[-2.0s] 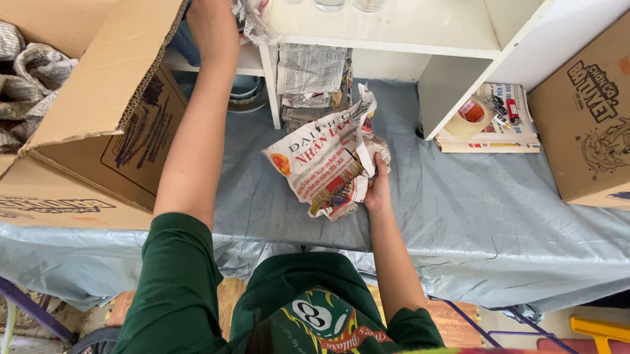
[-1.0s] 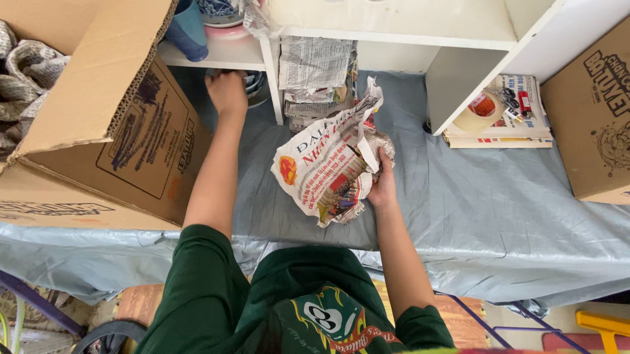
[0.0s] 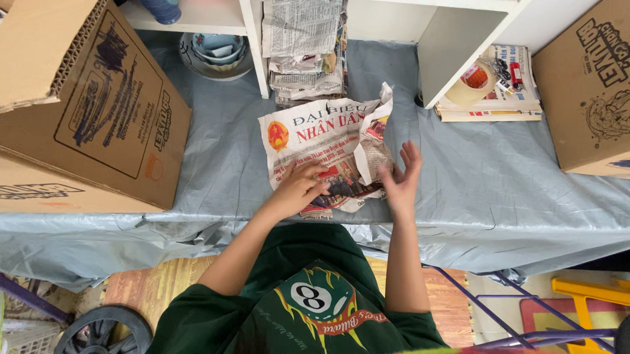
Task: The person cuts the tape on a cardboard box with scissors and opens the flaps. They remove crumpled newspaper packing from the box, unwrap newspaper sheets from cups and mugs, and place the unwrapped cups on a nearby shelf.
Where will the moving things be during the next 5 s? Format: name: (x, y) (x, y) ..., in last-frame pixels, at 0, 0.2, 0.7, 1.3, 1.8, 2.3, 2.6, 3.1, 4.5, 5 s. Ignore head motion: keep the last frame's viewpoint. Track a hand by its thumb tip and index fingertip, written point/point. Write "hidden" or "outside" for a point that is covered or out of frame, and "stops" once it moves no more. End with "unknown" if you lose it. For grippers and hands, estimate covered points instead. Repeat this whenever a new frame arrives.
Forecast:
newspaper sheet with red masthead: (327, 152) (324, 152) (314, 155) (313, 161) (311, 162) (314, 149) (313, 151) (319, 153) (307, 49) (306, 55)
left hand: (325, 190)/(326, 192) (329, 207)/(330, 173) (319, 164)/(299, 135) (298, 169)/(303, 149) (277, 215)/(286, 179) (276, 148)/(269, 152) (278, 153)/(265, 142) (297, 93)/(294, 72) (307, 107)/(305, 80) (311, 119)/(308, 93)
right hand: (379, 168)/(409, 145) (371, 172)/(387, 153) (326, 196)/(333, 168) (374, 189)/(350, 163) (358, 183)/(352, 178) (350, 141)/(363, 135) (300, 180)/(297, 151) (310, 169)/(298, 151) (302, 13)/(306, 0) (276, 47)/(278, 17)

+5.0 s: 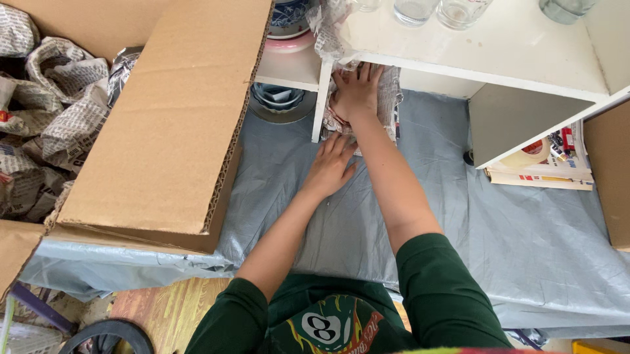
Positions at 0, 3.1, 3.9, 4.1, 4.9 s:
newspaper sheet with red masthead: (354, 100) (367, 83) stops
newspaper sheet with portrait and red stripe: hidden (3, 62) hidden hidden (381, 194)
open cardboard box with marker scribbles: (118, 133) (69, 124) (67, 136) (123, 154) (123, 154)
left hand: (355, 167)/(356, 142) (36, 121)/(44, 42) unknown
right hand: (330, 93)/(335, 65) (191, 179)/(175, 169) (184, 204)/(170, 172) (310, 200)/(275, 121) (401, 186)/(396, 169)

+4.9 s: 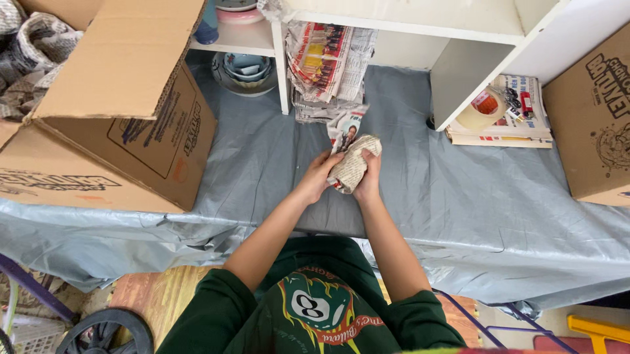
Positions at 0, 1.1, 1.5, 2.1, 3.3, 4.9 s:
newspaper sheet with portrait and red stripe: (351, 159) (336, 152) (331, 142) (332, 132) (330, 127) (359, 150)
left hand: (339, 149)/(346, 149) (306, 143)/(313, 127) (302, 137)/(304, 119) (316, 152)/(305, 135) (321, 178)/(302, 149) (323, 190)/(321, 162)
right hand: (368, 149)/(365, 135) (362, 149)/(355, 137) (367, 141)/(351, 131) (335, 152)/(356, 127) (335, 172)/(327, 144) unknown

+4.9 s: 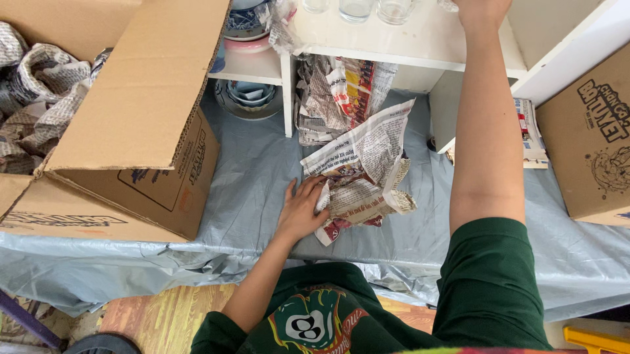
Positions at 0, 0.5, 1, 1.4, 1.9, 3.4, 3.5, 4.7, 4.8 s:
newspaper sheet with red masthead: (349, 90) (349, 90) (349, 90) (349, 90) (349, 90) (349, 90) (349, 90) (368, 151) (367, 152)
newspaper sheet with portrait and red stripe: (362, 172) (361, 174) (358, 170) (358, 177) (383, 201) (429, 208) (431, 210) (371, 223) (374, 235)
left hand: (327, 212)/(324, 183) (327, 211)/(324, 184) (324, 209)/(321, 179) (320, 202)/(314, 175) (351, 227)/(352, 204) (377, 242)/(378, 222) (379, 239)/(379, 216) (335, 182)/(330, 177) (333, 180)/(329, 176)

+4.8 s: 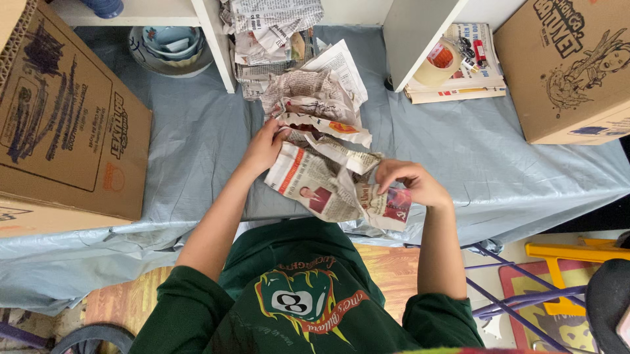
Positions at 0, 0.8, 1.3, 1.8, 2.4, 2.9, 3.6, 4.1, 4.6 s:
newspaper sheet with red masthead: (315, 93) (314, 94) (312, 101) (313, 97) (320, 95) (320, 95) (325, 112) (320, 148) (325, 168)
newspaper sheet with portrait and red stripe: (337, 182) (345, 162) (310, 192) (319, 175) (332, 166) (335, 161) (439, 163) (431, 105) (362, 101)
left hand: (289, 133)/(285, 129) (274, 137)/(273, 135) (276, 141)/(271, 135) (281, 147)/(281, 140) (292, 181)/(287, 157) (307, 200)/(307, 169) (302, 125)/(279, 114) (297, 154)/(289, 125) (318, 189)/(314, 160)
right hand: (387, 197)/(382, 186) (394, 166)/(397, 155) (362, 217)/(353, 212) (360, 151)/(362, 145) (377, 147)/(394, 134) (312, 215)/(318, 168) (451, 183)/(454, 173) (437, 128)/(433, 114) (379, 112)/(380, 102)

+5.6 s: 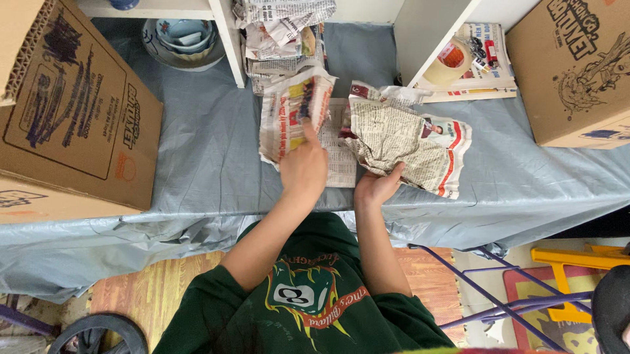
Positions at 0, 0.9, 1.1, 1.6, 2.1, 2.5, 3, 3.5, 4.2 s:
newspaper sheet with red masthead: (303, 123) (314, 171) (324, 160) (326, 115) (326, 106) (321, 103) (312, 162) (312, 163) (329, 151)
newspaper sheet with portrait and red stripe: (406, 140) (329, 106) (316, 115) (324, 140) (321, 144) (319, 142) (331, 135) (319, 121) (335, 141)
left hand: (319, 150)/(302, 124) (320, 119)/(342, 130) (289, 106)/(326, 115) (306, 129)/(311, 120) (299, 127)/(310, 107) (302, 115)/(309, 107) (291, 99)/(310, 111) (301, 120)/(282, 96) (345, 59)/(338, 26)
right hand: (405, 163)/(404, 150) (346, 111)/(342, 103) (328, 110)/(328, 99) (346, 124)/(341, 108) (337, 130)/(335, 119) (308, 161)/(302, 129) (345, 114)/(351, 106) (315, 150)/(330, 121) (352, 130)/(348, 116)

